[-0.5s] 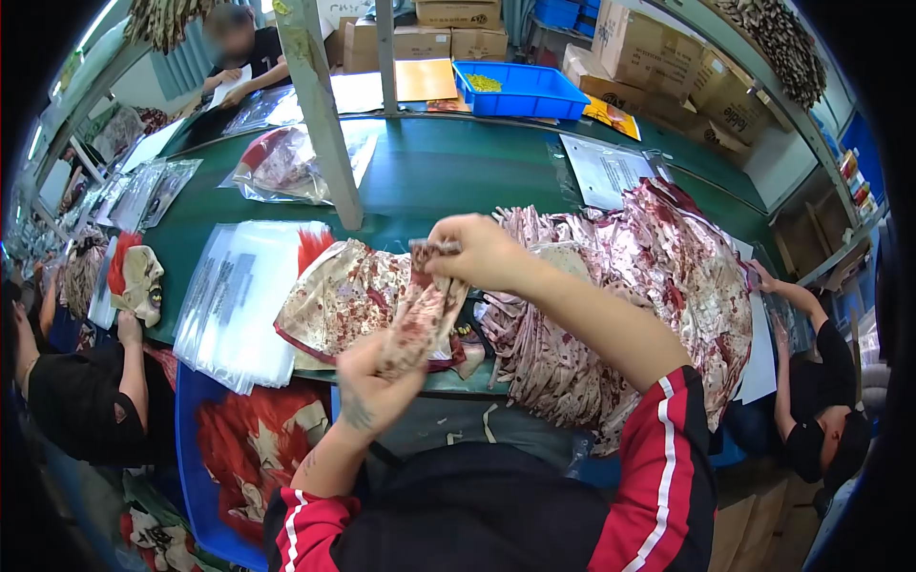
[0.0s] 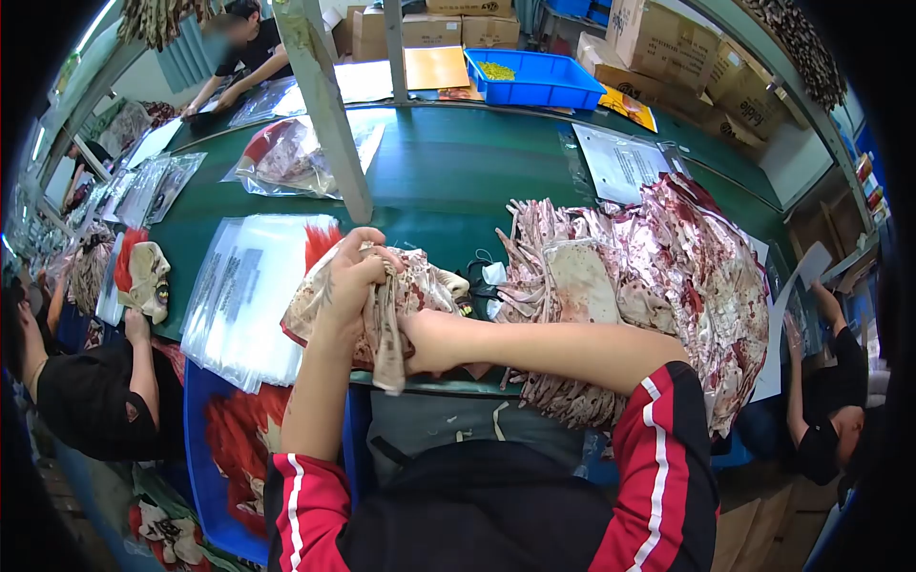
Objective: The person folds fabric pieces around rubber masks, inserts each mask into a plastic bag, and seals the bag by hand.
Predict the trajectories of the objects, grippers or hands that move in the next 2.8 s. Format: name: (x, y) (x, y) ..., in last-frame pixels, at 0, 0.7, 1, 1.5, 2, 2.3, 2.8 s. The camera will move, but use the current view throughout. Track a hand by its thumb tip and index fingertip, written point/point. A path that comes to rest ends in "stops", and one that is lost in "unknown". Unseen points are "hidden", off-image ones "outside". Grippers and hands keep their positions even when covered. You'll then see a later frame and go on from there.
blood-patterned beige fabric gloves: (384, 317) (396, 295) (395, 295) (392, 296) (370, 305) hidden hidden
blood-patterned cream cloth with dark red trim: (408, 290) (401, 315) (401, 315) (400, 310) (386, 313) (412, 316) (438, 320)
left hand: (370, 273)/(383, 252) (381, 246)/(373, 247) (378, 256)/(371, 264) (386, 284)/(383, 283) (341, 257)/(332, 235) (384, 294)/(382, 275) (429, 320)/(413, 277)
right hand: (409, 356)/(401, 341) (415, 270)/(409, 260) (412, 280)/(405, 271) (390, 269)/(393, 263) (385, 293)/(379, 248) (398, 280)/(395, 232) (400, 279)/(401, 248)

